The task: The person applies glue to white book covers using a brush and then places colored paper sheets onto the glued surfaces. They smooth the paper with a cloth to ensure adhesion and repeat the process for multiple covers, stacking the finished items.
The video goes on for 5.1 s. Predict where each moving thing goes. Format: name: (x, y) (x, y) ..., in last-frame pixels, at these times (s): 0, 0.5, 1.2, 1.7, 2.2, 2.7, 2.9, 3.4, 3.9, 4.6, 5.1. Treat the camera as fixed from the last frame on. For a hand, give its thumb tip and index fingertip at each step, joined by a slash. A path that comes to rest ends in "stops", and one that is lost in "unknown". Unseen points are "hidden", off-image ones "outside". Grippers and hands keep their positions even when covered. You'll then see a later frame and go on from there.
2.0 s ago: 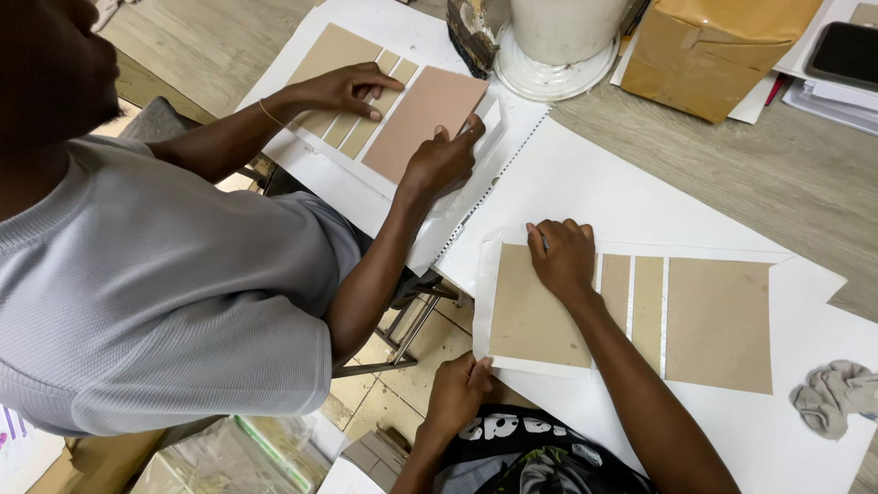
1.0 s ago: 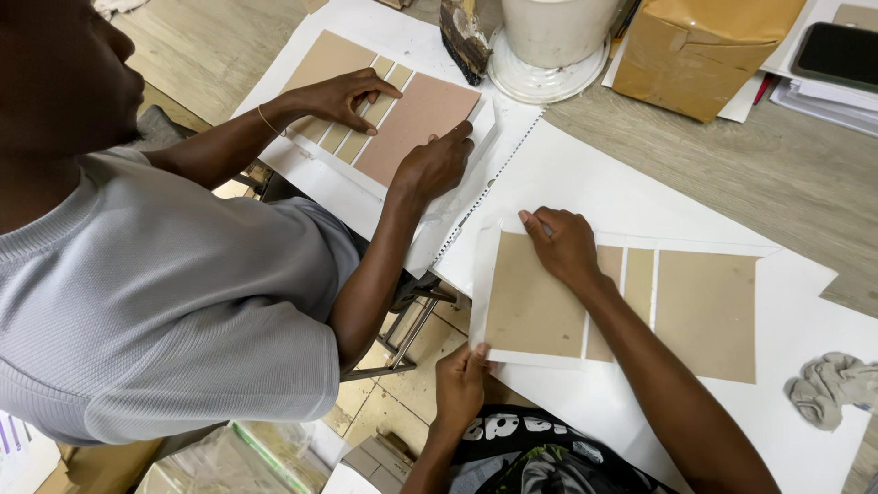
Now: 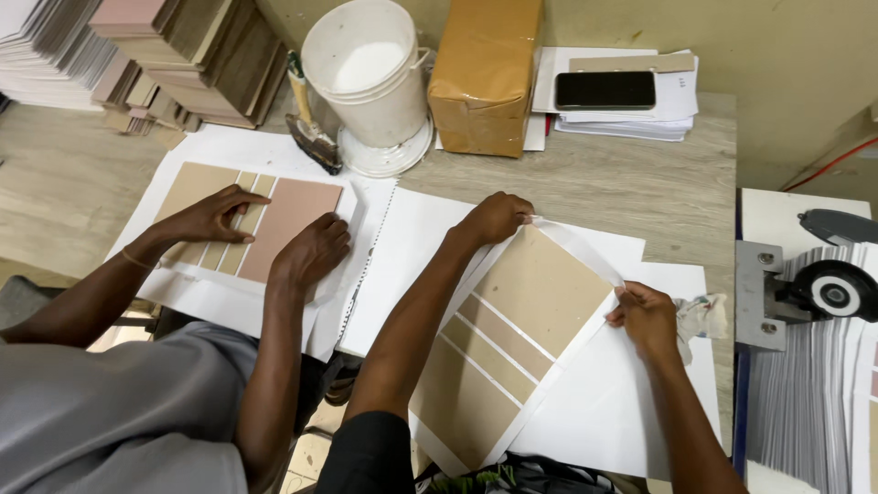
white book cover with two tan boards: (501, 343) (487, 348) (489, 353) (486, 348) (487, 353) (490, 357) (493, 353) (492, 349) (501, 345) (536, 331) (506, 313)
crumpled grey cloth: (701, 320) (701, 320) (599, 282) (520, 231) (592, 301) (588, 300) (629, 333) (659, 319) (668, 317) (628, 360) (548, 248)
left hand: (536, 226)/(542, 227) (580, 325)/(583, 276) (561, 304)/(549, 258) (519, 272)/(522, 257) (503, 277)/(510, 274) (501, 270)/(511, 270) (497, 267)/(509, 265) (428, 366)/(406, 353) (444, 353)/(442, 329) (496, 375)/(482, 346) (482, 326)/(457, 300)
right hand: (622, 296)/(613, 293) (569, 319)/(592, 294) (586, 297)/(587, 290) (516, 232)/(522, 232) (594, 296)/(594, 301) (592, 298)/(593, 301) (629, 339)/(627, 341) (656, 310)/(662, 332) (654, 323)/(662, 316) (614, 386)/(612, 367) (529, 267)/(530, 264)

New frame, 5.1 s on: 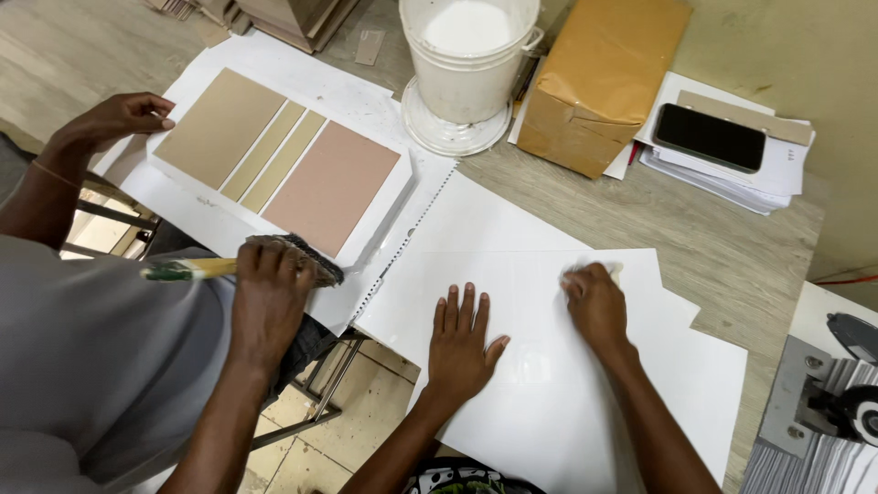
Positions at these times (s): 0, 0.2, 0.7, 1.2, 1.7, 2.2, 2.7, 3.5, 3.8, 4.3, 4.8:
white book cover with two tan boards: (538, 336) (538, 342) (543, 339) (526, 332) (530, 328) (520, 329) (530, 318) (537, 319) (536, 323) (541, 345) (549, 350)
crumpled grey cloth: (587, 274) (583, 257) (573, 385) (564, 264) (548, 372) (539, 245) (552, 366) (572, 291) (591, 259) (585, 388) (719, 344)
left hand: (511, 344)/(487, 306) (512, 342)/(487, 304) (508, 343)/(487, 300) (511, 347)/(486, 301) (496, 332)/(487, 303) (491, 331)/(487, 303) (490, 332)/(484, 300) (488, 333)/(488, 307) (488, 331)/(487, 308) (478, 335)/(485, 310) (415, 326)/(415, 303)
right hand: (567, 292)/(568, 287) (569, 279)/(563, 267) (560, 416)/(562, 388) (550, 288)/(542, 278) (527, 404)/(518, 382) (520, 267)/(508, 252) (531, 386)/(533, 386) (564, 298)/(578, 313) (590, 265)/(598, 276) (554, 399)/(558, 412) (712, 374)/(746, 364)

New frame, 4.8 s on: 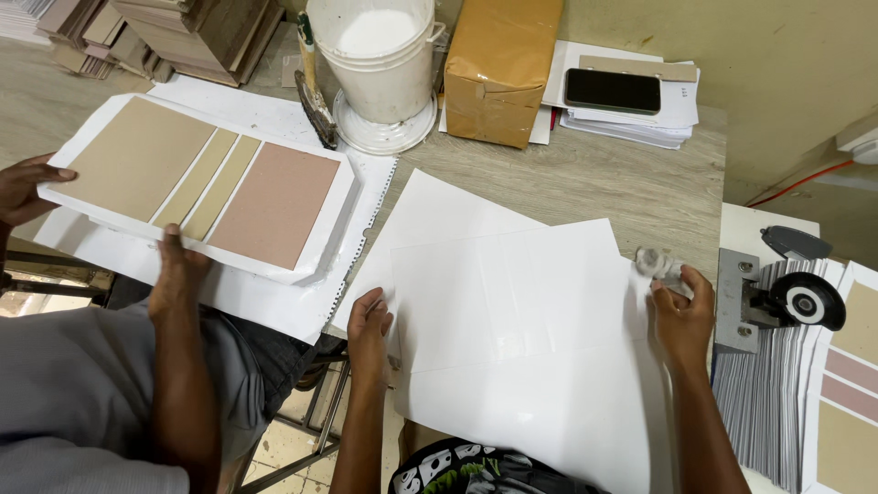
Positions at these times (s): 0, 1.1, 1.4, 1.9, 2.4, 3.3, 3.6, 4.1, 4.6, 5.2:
white book cover with two tan boards: (505, 302) (705, 282) outside outside outside (857, 390) stops
white book cover with pink and tan boards: (209, 185) (209, 185) (209, 185) (209, 185) (478, 266) (517, 293) (500, 317) stops
left hand: (383, 316)/(381, 296) (468, 307)/(478, 284) (493, 317)/(503, 307) (481, 319)/(491, 314) (590, 326)/(628, 329) (304, 204)/(303, 208) (296, 231)/(299, 224) (556, 352)/(552, 329) (563, 316)/(572, 288) (592, 323)/(602, 291)
right hand: (658, 296)/(685, 281) (833, 395)/(833, 403) outside outside outside (683, 339)/(657, 332) (638, 318)/(638, 301) (595, 316)/(599, 298) (596, 326)/(604, 307) (637, 285)/(644, 263)

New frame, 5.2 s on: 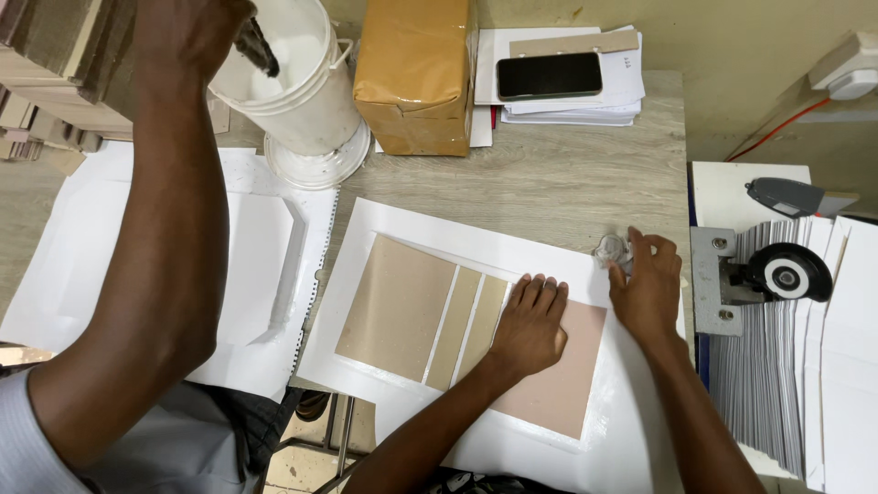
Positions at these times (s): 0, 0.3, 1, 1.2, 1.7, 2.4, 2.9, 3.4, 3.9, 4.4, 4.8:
white book cover with pink and tan boards: (466, 329) (467, 331) (458, 334) (455, 335) (460, 337) (462, 344) (457, 339) stops
crumpled grey cloth: (615, 251) (571, 271) (566, 266) (605, 278) (590, 274) (538, 259) (585, 265) (591, 279) (434, 223) (567, 274) (381, 234)
left hand: (559, 331)/(566, 295) (557, 329)/(560, 303) (542, 324)/(522, 284) (527, 314)/(518, 287) (526, 318)/(510, 277) (496, 309)/(472, 271) (471, 296)/(444, 262) (444, 284)/(419, 254) (432, 279)/(402, 253) (426, 274)/(404, 243) (420, 283)/(426, 273)
right hand: (606, 278)/(610, 254) (571, 280)/(567, 270) (542, 297)/(534, 298) (570, 309)/(565, 306) (561, 306)/(556, 296) (512, 290)/(504, 285) (553, 296)/(544, 287) (561, 310)/(556, 303) (421, 255)/(417, 254) (562, 291)/(551, 284) (392, 244)/(389, 242)

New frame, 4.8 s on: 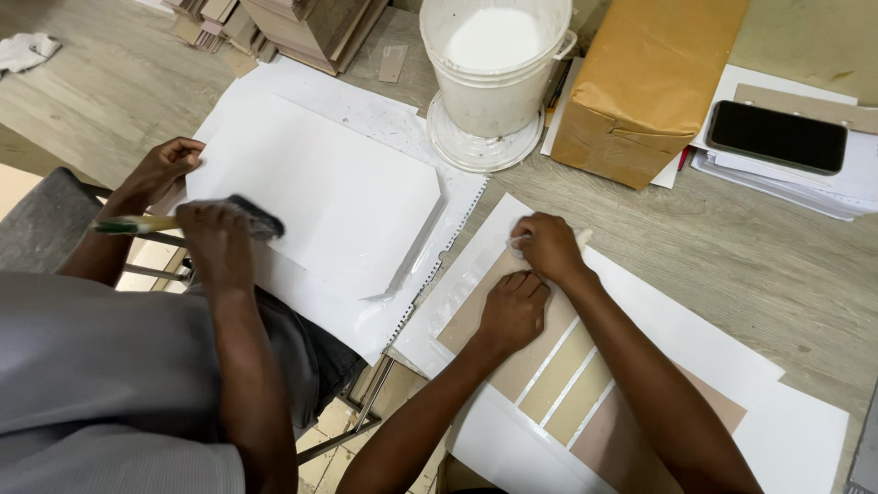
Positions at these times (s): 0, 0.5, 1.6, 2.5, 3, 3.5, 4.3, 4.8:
white book cover with pink and tan boards: (569, 377) (575, 370) (582, 375) (605, 393) (687, 319) (556, 389) (550, 369) (555, 370)
crumpled grey cloth: (528, 242) (646, 329) (837, 415) stops
left hand: (542, 303)/(551, 294) (530, 305)/(537, 303) (594, 370)/(575, 321) (554, 382)/(518, 329) (532, 364)/(531, 364) (560, 337)/(568, 326) (530, 320)/(540, 301) (611, 360)/(623, 327)
right hand: (522, 251)/(519, 247) (648, 341)/(644, 339) (592, 286)/(605, 311) (596, 317)/(594, 322) (831, 423)/(841, 415) (600, 480)/(587, 486) (647, 372)/(650, 334) (658, 375)/(667, 344)

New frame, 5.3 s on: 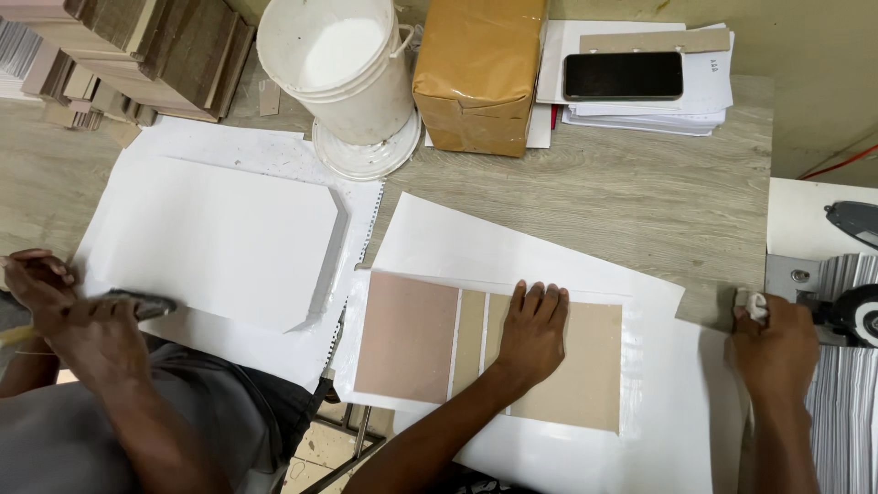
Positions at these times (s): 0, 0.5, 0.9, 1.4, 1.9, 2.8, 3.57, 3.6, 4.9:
crumpled grey cloth: (750, 305) (615, 306) (557, 299) (526, 290) (597, 303) (500, 273) (409, 264) (390, 262) (674, 255)
left hand: (551, 326)/(560, 296) (552, 333)/(545, 296) (549, 332)/(532, 300) (535, 337)/(518, 305) (502, 327)/(475, 285) (458, 311)/(431, 280) (417, 303)/(399, 289) (414, 305)/(401, 293) (531, 379)/(504, 328)
right hand: (732, 321)/(745, 301) (611, 317)/(600, 301) (569, 313)/(558, 303) (547, 313)/(535, 299) (603, 320)/(599, 310) (505, 292)/(505, 277) (417, 279)/(418, 271) (402, 278)/(403, 270) (758, 431)/(776, 430)

